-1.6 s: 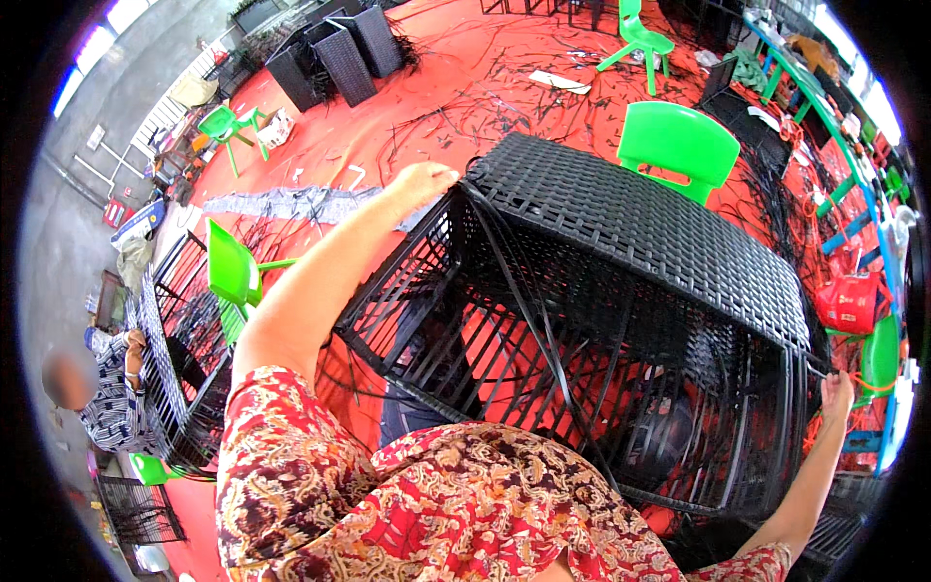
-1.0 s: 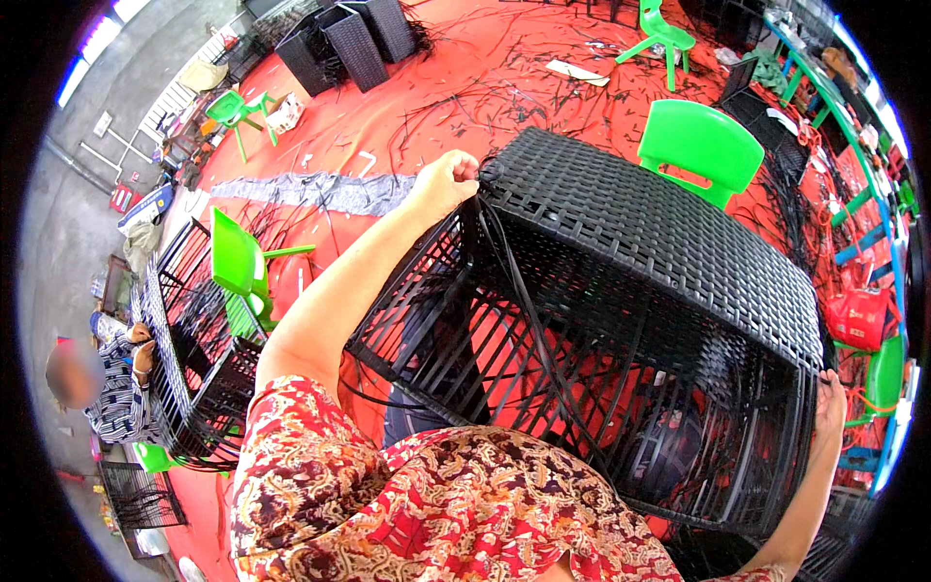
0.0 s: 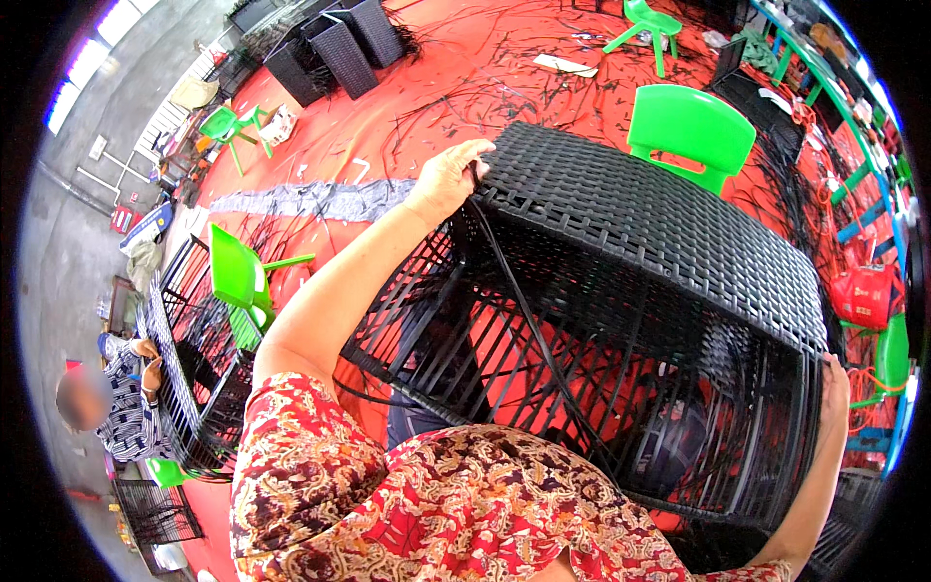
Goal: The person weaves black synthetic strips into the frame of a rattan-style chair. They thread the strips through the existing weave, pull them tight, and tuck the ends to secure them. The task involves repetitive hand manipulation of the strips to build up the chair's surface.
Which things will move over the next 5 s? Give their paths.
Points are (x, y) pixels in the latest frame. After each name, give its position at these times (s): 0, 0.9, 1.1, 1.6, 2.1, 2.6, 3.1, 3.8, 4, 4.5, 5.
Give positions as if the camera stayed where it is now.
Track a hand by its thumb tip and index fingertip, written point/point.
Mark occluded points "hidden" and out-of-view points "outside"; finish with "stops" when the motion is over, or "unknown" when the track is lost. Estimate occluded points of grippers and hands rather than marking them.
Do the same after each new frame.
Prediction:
black woven rattan chair frame: (599, 313) (597, 316) (591, 316) (588, 310) (576, 302) (576, 299) (575, 301) (575, 302) (585, 306) (597, 295) (581, 307)
short black rattan strip: (655, 262) (658, 266) (654, 265) (652, 260) (584, 231) (574, 218) (547, 218) (526, 211) stops
left hand: (483, 172)/(491, 155) (476, 189)/(477, 183) (470, 194)/(471, 188) (488, 191)/(483, 191) (498, 194)/(493, 193) (497, 195)/(496, 195) (498, 196)/(496, 196) stops
right hand: (835, 357)/(826, 357) (867, 389)/(860, 394) (854, 377)/(848, 387) (693, 248)/(691, 242) (586, 229)/(590, 228) (574, 213)/(580, 216) (547, 230)/(554, 219) (524, 213)/(533, 209) (526, 220)/(536, 213) (530, 209)/(537, 207) (526, 203)/(530, 210)

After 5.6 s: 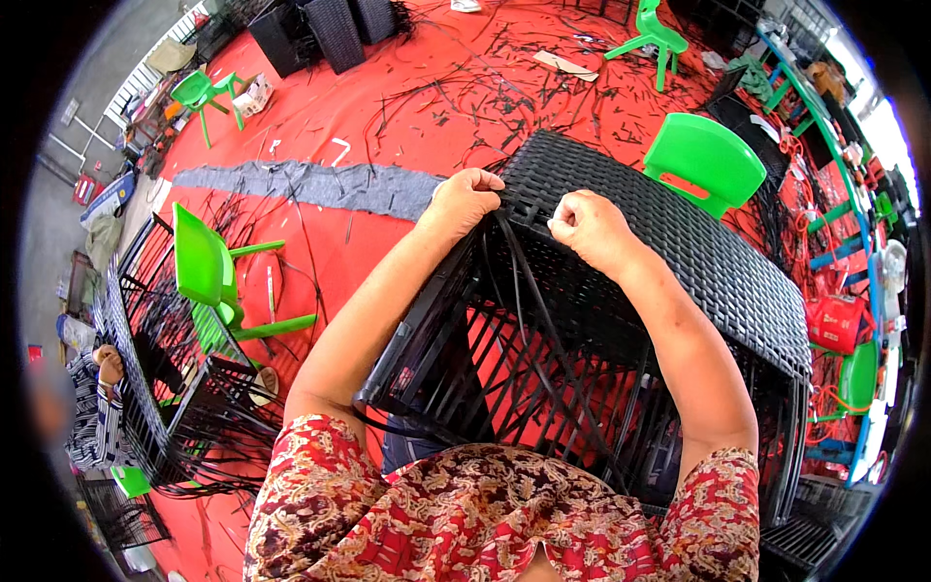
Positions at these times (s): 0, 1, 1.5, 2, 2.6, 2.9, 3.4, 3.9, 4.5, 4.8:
black woven rattan chair frame: (589, 323) (585, 323) (604, 326) (603, 328) (600, 325) (611, 326) (618, 332) (614, 330) (610, 329) (623, 335)
short black rattan strip: (550, 223) (544, 220) (622, 219) (579, 240) (578, 227) (617, 211) (613, 255) (609, 249) (603, 243) (691, 247)
left hand: (494, 202)/(498, 189) (496, 205)/(505, 186) (547, 221)/(553, 215) (554, 227)/(555, 221) (559, 219)/(550, 219) (563, 218)/(567, 206) (588, 242)/(589, 235) (591, 239)/(584, 236) (590, 232)/(577, 229) (584, 226)/(590, 212)
right hand: (554, 226)/(566, 227) (551, 223)/(549, 228) (654, 213)/(649, 214) (591, 245)/(594, 241) (591, 236)/(590, 243) (643, 210)/(638, 213) (629, 261)/(629, 259) (618, 248)/(622, 254) (610, 244)/(616, 244) (721, 226)/(711, 227)

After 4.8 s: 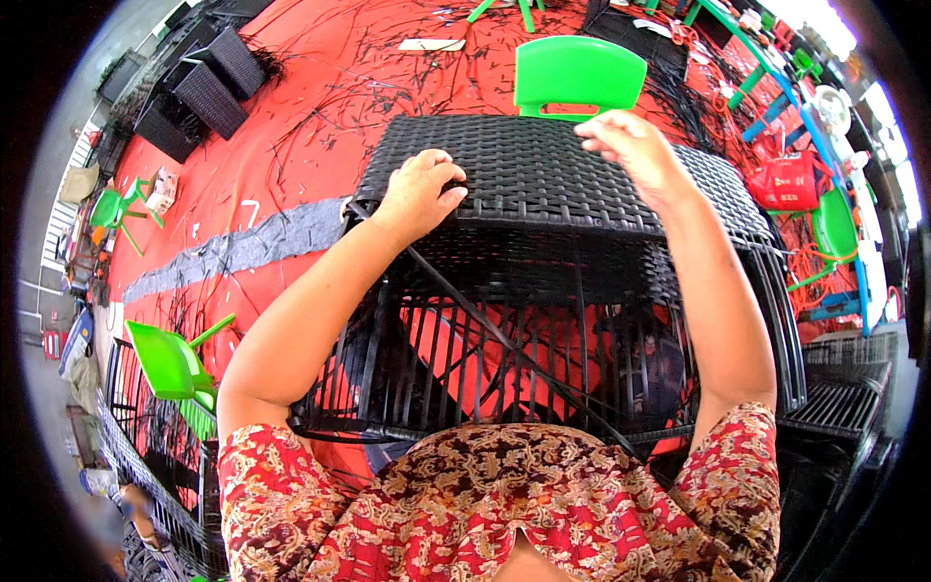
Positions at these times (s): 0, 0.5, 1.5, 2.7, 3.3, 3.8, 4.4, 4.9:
black woven rattan chair frame: (541, 276) (591, 289) (574, 278) (516, 281) (488, 294) (461, 297) (474, 278) (489, 268)
short black rattan strip: (567, 163) (765, 245) (736, 238) (513, 211) hidden hidden hidden hidden
long black rattan strip: (487, 327) (487, 327) (487, 327) (487, 327) (425, 165) (430, 165) (465, 210) (453, 236)
long black rattan strip: (516, 354) (516, 354) (516, 354) (516, 354) hidden hidden (530, 276) (506, 317)
left hand: (457, 190)/(459, 174) (454, 205)/(456, 176) (466, 215)/(467, 177) (353, 206)/(366, 202) (382, 209)/(391, 192) (378, 218)/(390, 199) (372, 222)/(379, 204) (361, 226)/(372, 208)
right hand: (589, 129)/(582, 135) (797, 220)/(788, 228) (761, 223)/(762, 233) (533, 222)/(525, 212) (417, 181)/(427, 182) (423, 167)/(427, 175) (436, 209)/(440, 226) (445, 234)/(445, 240)

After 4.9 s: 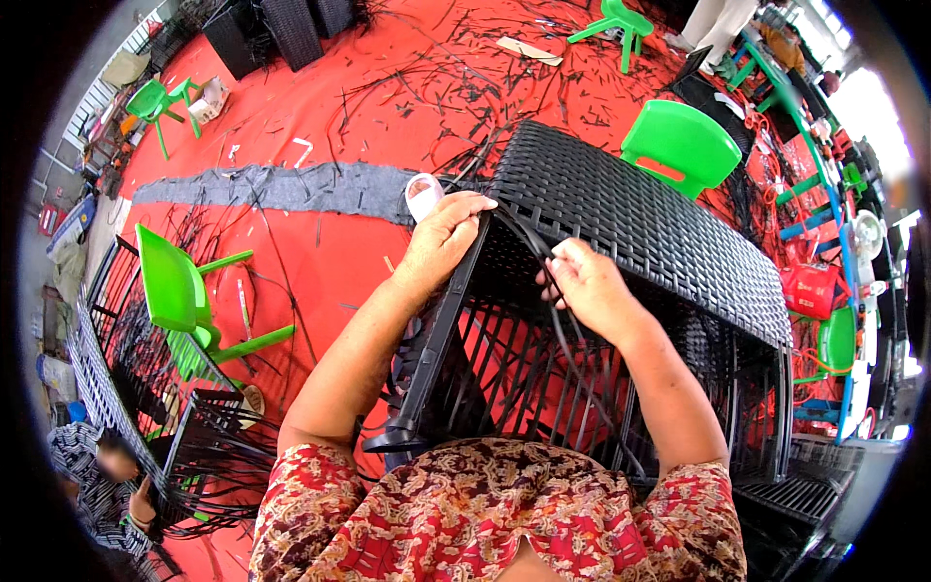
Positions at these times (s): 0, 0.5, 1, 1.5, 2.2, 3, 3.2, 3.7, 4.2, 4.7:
black woven rattan chair frame: (589, 306) (592, 306) (603, 308) (613, 306) (631, 326) (581, 318) (576, 312) (593, 316) (609, 337) (594, 304)
long black rattan strip: (550, 259) (602, 233) (681, 275) (734, 303) (833, 190) (320, 61) (458, 96) (453, 158) hidden hidden
long black rattan strip: (570, 349) (567, 330) (567, 330) (567, 330) (567, 330) (567, 330) (567, 330) (553, 332) (568, 387) (586, 453)
left hand: (472, 220)/(490, 207) (468, 219)/(488, 208) (488, 220)/(500, 202) (475, 227)/(489, 222) (476, 225)/(488, 223) (486, 218)/(497, 189) (481, 217)/(488, 188) (478, 211)/(482, 180) (466, 209)/(483, 190) (436, 162)/(441, 148)
right hand: (557, 260)/(553, 264) (636, 243)/(630, 249) (811, 372)/(807, 365) (868, 441)/(866, 436) (854, 296)/(847, 306) outside (472, 50)/(483, 73) (538, 286)/(535, 279) (601, 449)/(599, 438) (619, 516)/(621, 501)

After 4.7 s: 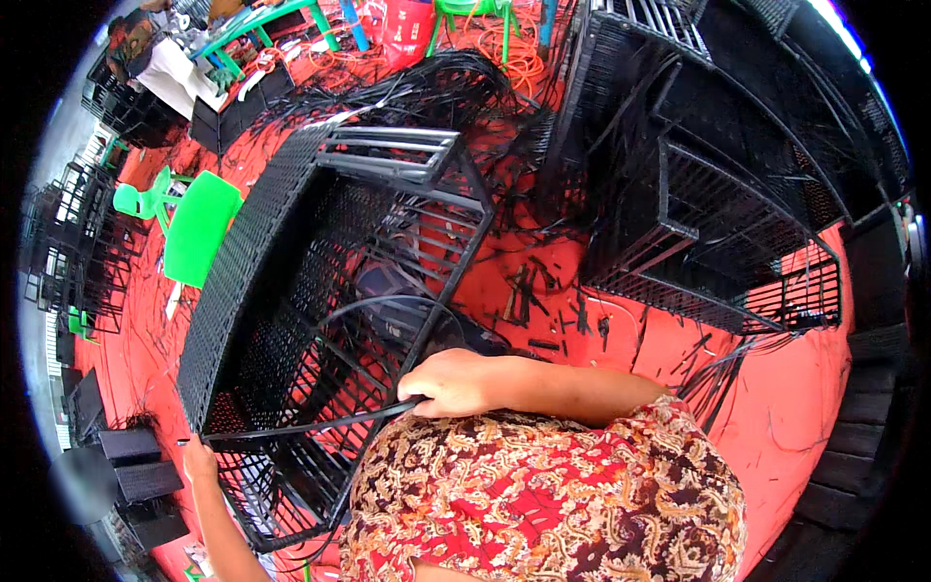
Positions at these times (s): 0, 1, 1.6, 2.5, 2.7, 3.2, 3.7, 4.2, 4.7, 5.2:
black woven rattan chair frame: (327, 320) (300, 347) (300, 347) (300, 347) (300, 347) (300, 347) (308, 345) (303, 353) stops
long black rattan strip: hidden (187, 439) (130, 457) (207, 425) (197, 433) (171, 359) (109, 361) (99, 390) (121, 426) (137, 445)
long black rattan strip: (356, 418) (317, 398) (265, 417) (265, 417) (265, 417) (265, 417) (265, 417) (252, 402) stops
left hand: (203, 444)/(196, 438) (210, 461)/(220, 461) (100, 452)/(97, 437) (189, 442)/(183, 438) (161, 473)/(152, 464) (160, 491)/(133, 471) (199, 415)/(204, 409) (214, 411)/(210, 413) stops
right hand: (411, 412)/(405, 400) (469, 362)/(463, 347) (304, 371)/(299, 365) (291, 419)/(296, 412) (312, 363)/(319, 352) (188, 317)/(198, 320) (130, 365)/(134, 367) (123, 395)/(127, 395) (139, 430)/(142, 426) (152, 440)/(155, 435)

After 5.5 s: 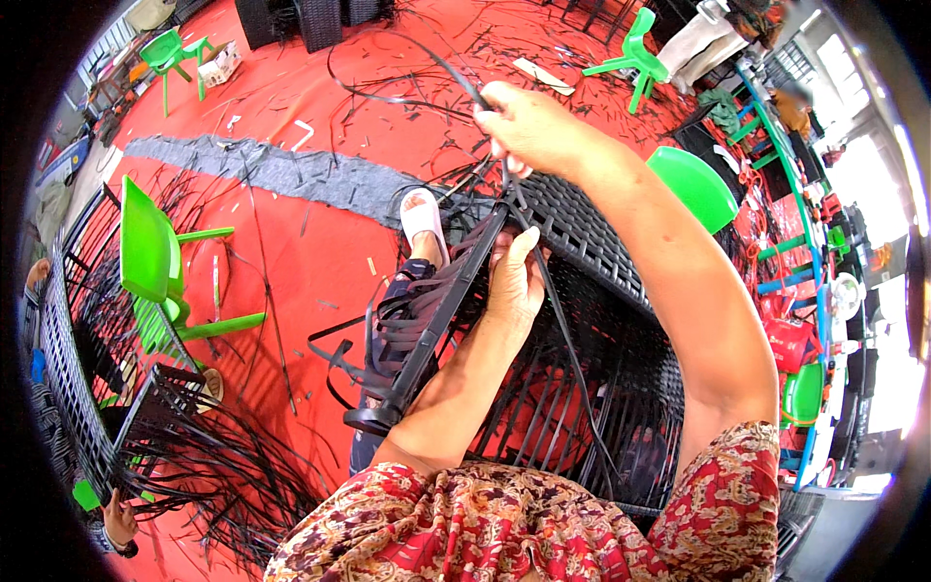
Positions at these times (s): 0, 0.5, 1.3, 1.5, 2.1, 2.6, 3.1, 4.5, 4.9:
black woven rattan chair frame: (553, 327) (556, 329) (574, 336) stops
long black rattan strip: (451, 70) (412, 103) (543, 218) (503, 195) (503, 193) (502, 193) (501, 191) (532, 220) (532, 210)
long black rattan strip: (573, 349) (570, 352) (567, 357) (566, 359) (566, 358) (566, 359) (564, 354) (572, 375) (584, 381)
left hand: (532, 233)/(520, 224) (531, 233)/(520, 224) (536, 236)/(526, 222) (537, 239)/(528, 220) (542, 242)/(540, 221) (543, 241)/(540, 219) (546, 240)/(541, 216) (565, 255)/(566, 237) (574, 265)/(575, 248)
right hand: (475, 114)/(483, 122) (452, 144)/(457, 137) (591, 236)/(588, 228) (589, 238)/(584, 228) (562, 199)/(560, 196) (555, 202)/(555, 198) (555, 215)/(556, 213) (611, 254)/(609, 248) (610, 246)/(602, 235)

